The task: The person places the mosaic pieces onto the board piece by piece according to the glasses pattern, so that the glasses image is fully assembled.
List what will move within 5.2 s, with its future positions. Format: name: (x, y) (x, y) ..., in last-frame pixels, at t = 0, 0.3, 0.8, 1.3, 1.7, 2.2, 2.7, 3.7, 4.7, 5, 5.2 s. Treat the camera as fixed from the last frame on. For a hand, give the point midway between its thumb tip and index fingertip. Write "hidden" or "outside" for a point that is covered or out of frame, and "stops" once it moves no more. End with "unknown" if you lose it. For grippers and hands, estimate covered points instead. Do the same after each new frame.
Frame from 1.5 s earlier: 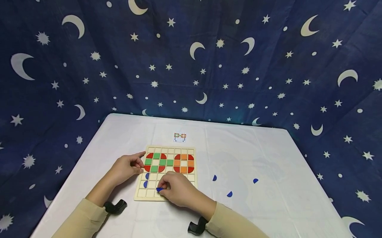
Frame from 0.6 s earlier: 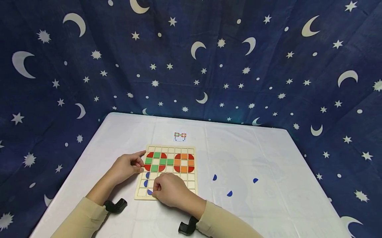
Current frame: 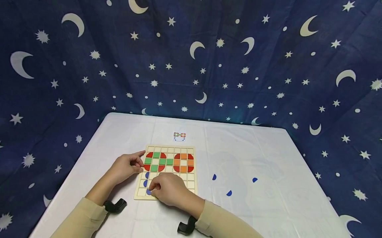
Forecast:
blue semicircle mosaic piece: (214, 177) (214, 177) (214, 177) (214, 177) (214, 177) (214, 177) (214, 177) (213, 177) (194, 176) (191, 176) (189, 176)
right hand: (151, 194) (151, 194) (152, 193) (150, 194) (150, 194) (159, 192) (189, 188) (214, 179) (193, 180) (191, 180) (190, 179)

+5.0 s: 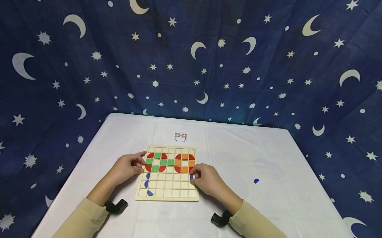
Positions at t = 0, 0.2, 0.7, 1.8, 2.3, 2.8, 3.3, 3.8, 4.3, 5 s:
blue semicircle mosaic piece: (231, 194) (231, 194) (231, 194) (231, 194) (230, 194) (225, 193) (202, 184) (192, 183) stops
right hand: (192, 181) (191, 180) (191, 179) (221, 179) (234, 195) (225, 197) (203, 188) (192, 187) (193, 187) (203, 185)

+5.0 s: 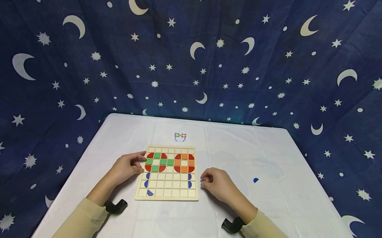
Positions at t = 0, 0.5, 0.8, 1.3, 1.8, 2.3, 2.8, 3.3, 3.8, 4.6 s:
blue semicircle mosaic piece: (256, 180) (256, 180) (256, 180) (255, 185) (246, 188) (240, 187) (221, 185) (192, 189) (183, 192) (184, 193)
right hand: (203, 184) (235, 182) (250, 179) (254, 186) (247, 190) (242, 190) (223, 188) (194, 192) (184, 195) (186, 194)

